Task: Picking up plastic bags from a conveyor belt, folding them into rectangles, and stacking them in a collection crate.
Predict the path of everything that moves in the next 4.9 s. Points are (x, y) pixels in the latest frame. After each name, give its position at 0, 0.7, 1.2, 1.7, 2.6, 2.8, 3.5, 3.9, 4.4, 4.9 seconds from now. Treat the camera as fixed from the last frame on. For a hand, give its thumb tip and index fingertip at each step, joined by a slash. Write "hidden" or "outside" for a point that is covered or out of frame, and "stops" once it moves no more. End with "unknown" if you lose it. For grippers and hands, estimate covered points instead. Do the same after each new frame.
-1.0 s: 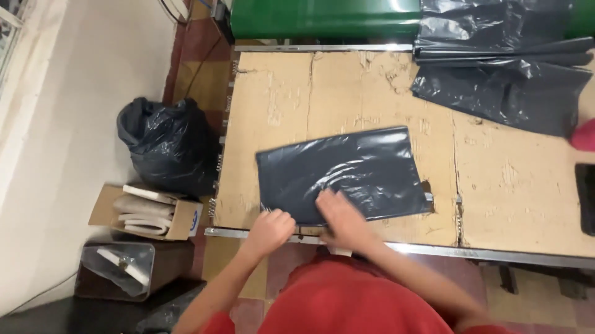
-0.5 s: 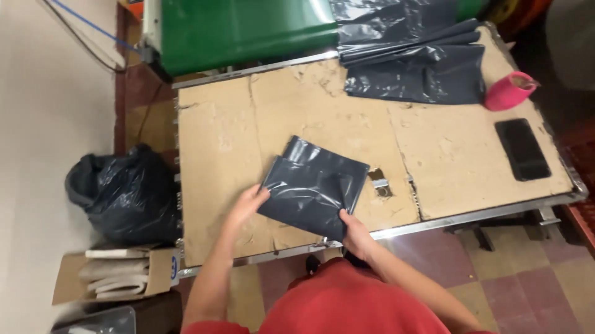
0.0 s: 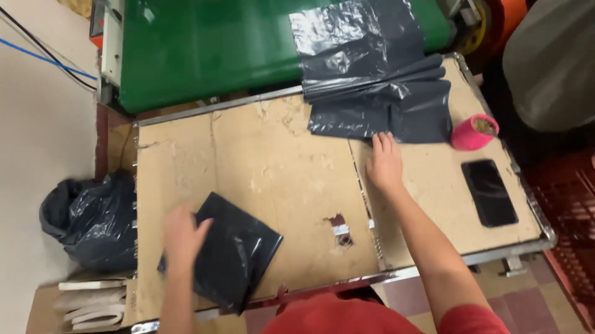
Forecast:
black plastic bag: (226, 252) (214, 248) stops
black plastic bag: (372, 76) (375, 67) (375, 94) (379, 242) (359, 170) (360, 167) (365, 215) (365, 221) (370, 216) (408, 225)
left hand: (212, 220)/(195, 209) (333, 129)/(334, 118) (349, 168)/(344, 170) outside (297, 142)/(290, 145) (313, 145)/(305, 135) (285, 176)/(299, 182) (337, 203)/(329, 181) (328, 267)/(323, 251) (380, 182)/(377, 205)
right hand: (370, 159)/(374, 136) (372, 128)/(377, 125) (381, 179)/(382, 174) outside/(548, 306) (404, 118)/(427, 112) (400, 119)/(418, 116) (438, 239)/(431, 233) (389, 207)/(388, 191) (372, 237)/(378, 207) (422, 267)/(414, 266)

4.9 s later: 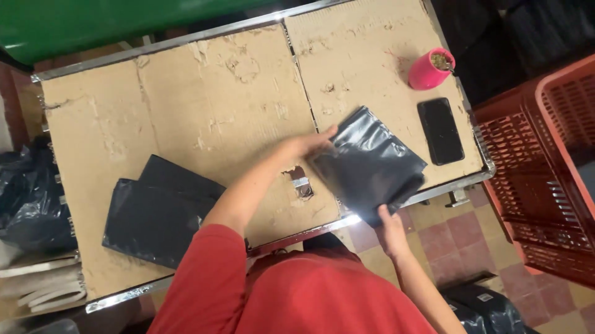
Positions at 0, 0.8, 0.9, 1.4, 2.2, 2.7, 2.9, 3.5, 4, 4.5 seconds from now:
black plastic bag: (163, 213) (163, 213) (163, 213) (178, 208) hidden hidden hidden hidden hidden hidden
black plastic bag: (367, 165) (354, 175) (353, 170) (350, 175) (164, 210) (178, 214) (194, 228) (500, 192) outside outside
left hand: (338, 124)/(337, 148) (318, 170)/(306, 161) (233, 172)/(222, 166) (113, 205)/(117, 199) (104, 203)/(105, 199) (157, 181)/(144, 172) (177, 209)/(173, 190) (381, 223)/(377, 229) (398, 193)/(399, 199) (389, 173)/(389, 177)
right hand: (380, 204)/(374, 204) (374, 159)/(377, 151) (373, 160)/(380, 155) (371, 169)/(383, 176) (169, 189)/(168, 183) (169, 267)/(161, 238) (216, 226)/(230, 175) (523, 222)/(530, 215) outside outside

